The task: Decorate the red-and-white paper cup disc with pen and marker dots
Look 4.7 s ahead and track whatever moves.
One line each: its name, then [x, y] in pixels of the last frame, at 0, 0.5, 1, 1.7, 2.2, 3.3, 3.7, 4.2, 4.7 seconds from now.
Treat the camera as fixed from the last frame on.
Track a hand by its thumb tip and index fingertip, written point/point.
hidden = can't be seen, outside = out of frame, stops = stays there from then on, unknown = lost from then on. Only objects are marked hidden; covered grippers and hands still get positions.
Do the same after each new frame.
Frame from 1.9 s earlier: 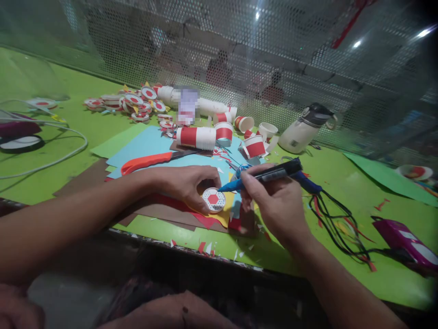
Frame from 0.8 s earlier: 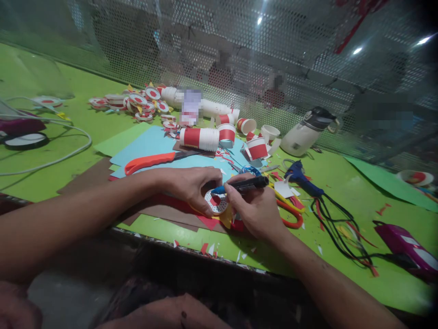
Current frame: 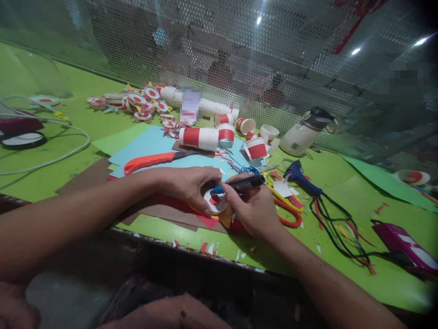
black and blue marker: [238, 186] [239, 186] [242, 185] [240, 186] [239, 187] [244, 184] [240, 185] [238, 189] [246, 189]
right hand: [222, 185]/[225, 188] [222, 183]/[226, 190] [224, 184]/[230, 193] [224, 184]/[230, 194] [222, 186]/[230, 196] [228, 182]/[233, 195] [223, 183]/[232, 197] [220, 186]/[233, 201] [225, 185]/[237, 200]

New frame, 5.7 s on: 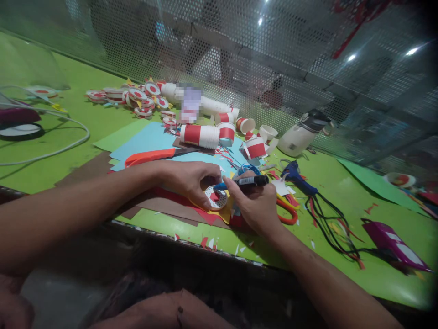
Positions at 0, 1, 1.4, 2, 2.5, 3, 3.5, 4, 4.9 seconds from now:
black and blue marker: [242, 183] [241, 183] [260, 184] [252, 176] [243, 180] [240, 181] [230, 182] [255, 180] [286, 153]
right hand: [225, 180]/[236, 194] [224, 180]/[236, 194] [240, 175]/[244, 188] [236, 180]/[234, 180] [228, 182]/[226, 185] [225, 183]/[224, 184] [217, 186]/[221, 194] [235, 177]/[235, 185] [283, 139]/[272, 154]

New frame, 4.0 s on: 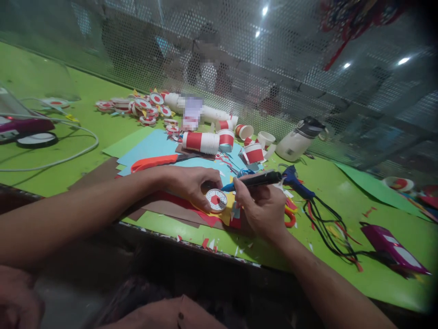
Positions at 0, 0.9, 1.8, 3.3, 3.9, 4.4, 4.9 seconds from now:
black and blue marker: [253, 182] [282, 156] [281, 158] [261, 167] [296, 162] [240, 184] [239, 183]
right hand: [235, 179]/[234, 187] [278, 144]/[269, 157] [274, 146]/[273, 167] [249, 167]/[249, 169] [282, 153]/[277, 167] [229, 182]/[230, 188] [226, 182]/[227, 187]

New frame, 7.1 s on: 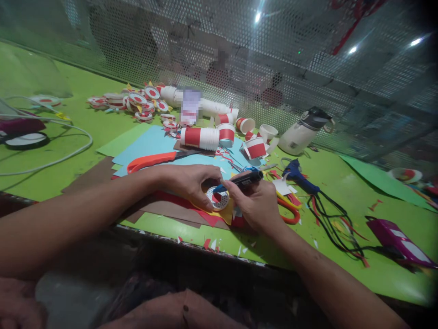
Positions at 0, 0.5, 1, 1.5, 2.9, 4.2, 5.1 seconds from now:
black and blue marker: [238, 181] [238, 182] [248, 181] [241, 183] [245, 185] [239, 183] [243, 183]
right hand: [224, 181]/[228, 194] [222, 181]/[224, 190] [235, 177]/[236, 185] [227, 180]/[230, 185] [231, 179]/[235, 193] [224, 180]/[239, 202] [228, 179]/[240, 201]

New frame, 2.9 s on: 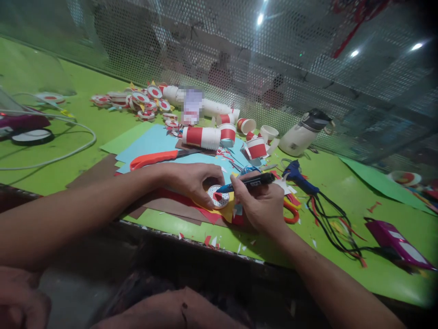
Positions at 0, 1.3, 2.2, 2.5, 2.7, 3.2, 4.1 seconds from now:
black and blue marker: [246, 184] [238, 182] [242, 181] [240, 181] [240, 181] [240, 180] [282, 171]
right hand: [232, 178]/[236, 191] [225, 178]/[239, 200] [229, 178]/[241, 199] [227, 178]/[243, 201] [227, 179]/[243, 200] [226, 176]/[242, 198] [271, 154]/[270, 179]

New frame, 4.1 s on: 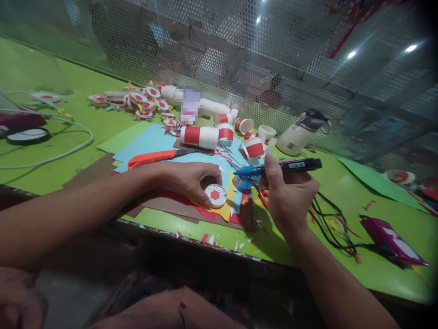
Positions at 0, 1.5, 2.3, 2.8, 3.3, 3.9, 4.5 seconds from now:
red-and-white paper cup disc: [216, 196] [215, 194] [217, 190] [219, 187] [218, 189] [218, 193] [224, 146]
black and blue marker: [278, 168] [268, 163] [279, 104] hidden hidden [272, 109] [272, 109]
small blue ink bottle: [243, 181] [244, 179] [269, 114] hidden hidden [265, 121] [265, 121]
scissors with red and yellow handles: [264, 194] [264, 194] [264, 194] [264, 194] [264, 194] [264, 194] [261, 184]
left hand: [211, 206]/[218, 188] [209, 204]/[217, 189] [219, 197]/[220, 190] [221, 187]/[219, 190] [220, 201]/[222, 188] [220, 202]/[222, 194] [223, 162]/[235, 139]
right hand: [269, 152]/[268, 177] [240, 176]/[251, 161] [271, 101]/[274, 100] unknown

